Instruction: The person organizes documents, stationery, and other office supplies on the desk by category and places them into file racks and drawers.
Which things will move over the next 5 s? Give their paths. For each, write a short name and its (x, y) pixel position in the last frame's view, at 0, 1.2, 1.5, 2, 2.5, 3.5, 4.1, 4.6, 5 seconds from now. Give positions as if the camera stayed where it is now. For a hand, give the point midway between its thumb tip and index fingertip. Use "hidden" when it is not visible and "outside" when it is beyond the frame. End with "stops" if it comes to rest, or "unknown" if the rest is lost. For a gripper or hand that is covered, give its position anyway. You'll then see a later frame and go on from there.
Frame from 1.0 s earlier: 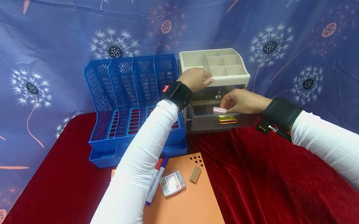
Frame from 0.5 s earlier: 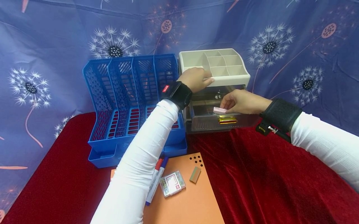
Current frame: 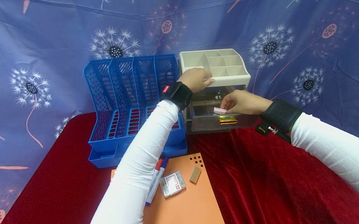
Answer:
right hand: (228, 112) (228, 112) (228, 112) (228, 111) (228, 111) (230, 106) (228, 109) (215, 131) (208, 148)

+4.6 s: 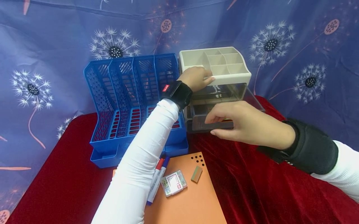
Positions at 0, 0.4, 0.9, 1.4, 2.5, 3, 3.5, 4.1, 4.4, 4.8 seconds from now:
orange sticky note pad: (196, 174) (196, 174) (196, 174) (196, 174) (196, 174) (196, 175) (196, 175) (198, 174) (201, 169) (203, 159)
right hand: (214, 130) (208, 147) (208, 170) (207, 175) (204, 173) (201, 175) (201, 175) (204, 176) (207, 172) (210, 162)

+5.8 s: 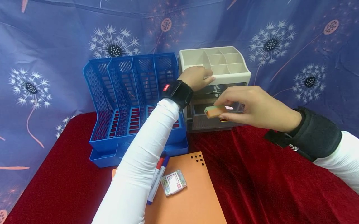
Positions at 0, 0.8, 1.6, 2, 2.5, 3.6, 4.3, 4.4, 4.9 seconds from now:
orange sticky note pad: (215, 111) (221, 99) (221, 99) (222, 100) (223, 101) stops
right hand: (224, 115) (230, 101) (229, 101) (230, 102) (233, 104) (232, 105) (232, 104) (232, 103) (233, 97)

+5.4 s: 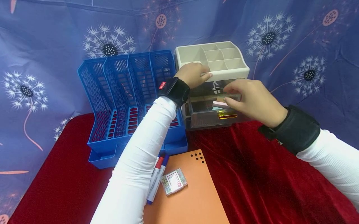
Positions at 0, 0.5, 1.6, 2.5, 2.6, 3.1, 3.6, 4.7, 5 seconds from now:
clear drawer with gold handle: (224, 111) (224, 111) (224, 108) (224, 108) (224, 108) (223, 108) (222, 106) (219, 101) (218, 99)
right hand: (229, 96) (227, 115) (226, 115) (226, 115) (226, 114) (225, 113) (225, 111) (222, 104) (221, 102)

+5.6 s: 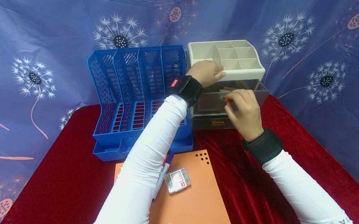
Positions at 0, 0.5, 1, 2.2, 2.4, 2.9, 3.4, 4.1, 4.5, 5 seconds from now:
clear drawer with gold handle: (228, 96) (227, 94) (225, 91) (224, 90) (224, 89) (224, 89) (225, 88) stops
right hand: (232, 99) (231, 95) (229, 91) (227, 88) (226, 87) (227, 87) (227, 87) (227, 87) (229, 87) (225, 103)

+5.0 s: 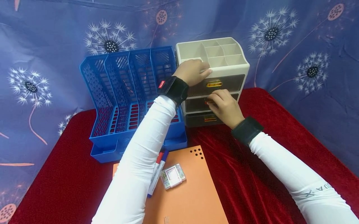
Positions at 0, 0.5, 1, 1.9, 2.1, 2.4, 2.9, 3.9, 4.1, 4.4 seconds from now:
clear drawer with gold handle: (211, 103) (211, 103) (211, 102) (211, 103) (211, 104) (211, 105) (212, 108) (213, 114) stops
right hand: (213, 99) (212, 103) (213, 102) (213, 104) (213, 104) (213, 106) (214, 109) (217, 117) (218, 118) (218, 120)

